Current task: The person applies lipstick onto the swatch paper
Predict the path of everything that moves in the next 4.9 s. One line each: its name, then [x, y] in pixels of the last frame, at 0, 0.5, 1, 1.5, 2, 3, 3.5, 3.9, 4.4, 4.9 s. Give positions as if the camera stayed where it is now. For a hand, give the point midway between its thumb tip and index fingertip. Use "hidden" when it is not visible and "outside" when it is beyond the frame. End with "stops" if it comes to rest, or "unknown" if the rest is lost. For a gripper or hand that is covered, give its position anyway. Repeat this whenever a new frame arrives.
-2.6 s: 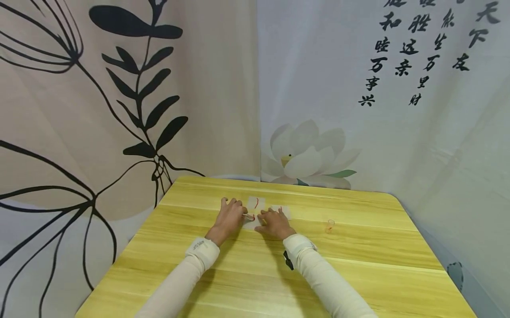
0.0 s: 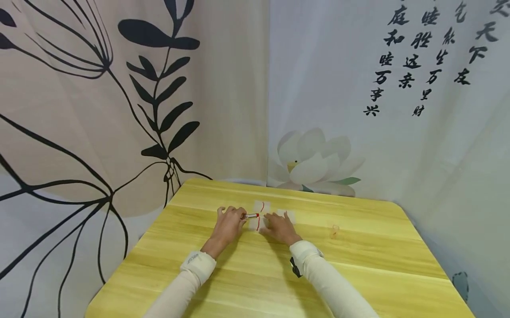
red lipstick in a gold tube: [252, 216] [258, 207] [274, 214] [280, 216] [284, 216] stops
left hand: [242, 218] [251, 212] [269, 216] [275, 219] [278, 221] [278, 221] [278, 222] stops
right hand: [258, 222] [259, 209] [273, 211] [278, 213] [282, 213] [282, 214] [280, 215] [280, 216] [279, 217] [301, 212]

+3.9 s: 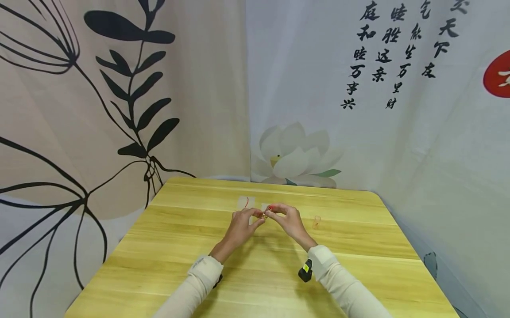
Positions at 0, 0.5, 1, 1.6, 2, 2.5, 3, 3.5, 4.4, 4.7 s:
red lipstick in a gold tube: [265, 214] [265, 215] [265, 214] [262, 214] [259, 214] [268, 211] [271, 213] [272, 216] stops
clear lipstick cap: [316, 222] [316, 222] [317, 221] [318, 220] [316, 220] [300, 209] [291, 204] [282, 203] stops
left hand: [260, 217] [259, 219] [258, 219] [256, 220] [253, 220] [261, 217] [264, 219] [265, 222] [268, 221] [270, 221]
right hand: [262, 210] [262, 212] [284, 205] [310, 222] [310, 221] [293, 211] [285, 203] [281, 198] [276, 203] [276, 205]

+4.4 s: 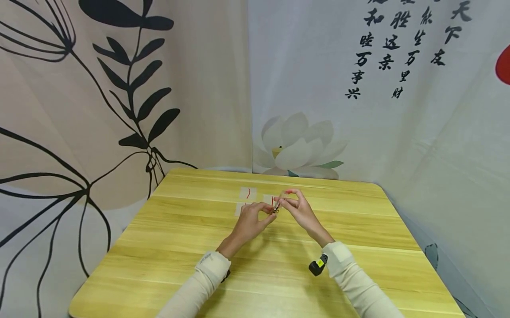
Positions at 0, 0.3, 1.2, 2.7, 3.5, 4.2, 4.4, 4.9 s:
red lipstick in a gold tube: [276, 208] [277, 208] [277, 209] [271, 209] [270, 210] [274, 209] [273, 209] [245, 194]
clear lipstick cap: [281, 198] [282, 199] [281, 201] [275, 203] [275, 204] [278, 204] [278, 204] [247, 190]
left hand: [270, 213] [272, 213] [273, 213] [266, 214] [266, 214] [271, 212] [273, 212] [244, 197]
right hand: [278, 195] [278, 197] [278, 199] [271, 202] [271, 204] [274, 203] [272, 203] [278, 203]

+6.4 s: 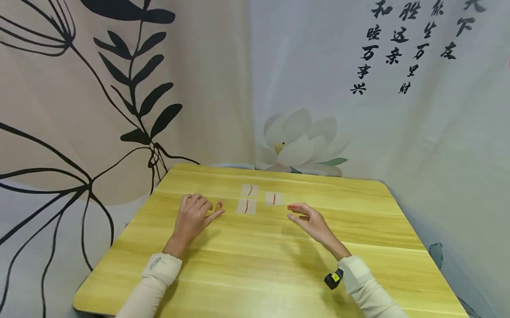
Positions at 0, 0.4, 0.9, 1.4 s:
red lipstick in a gold tube: [219, 208] [231, 208] [231, 208] [241, 205]
clear lipstick cap: [220, 203] [237, 205] [237, 205] [245, 204]
left hand: [211, 210] [210, 208] [217, 203] [234, 207]
right hand: [284, 211] [281, 210] [285, 211] [294, 214]

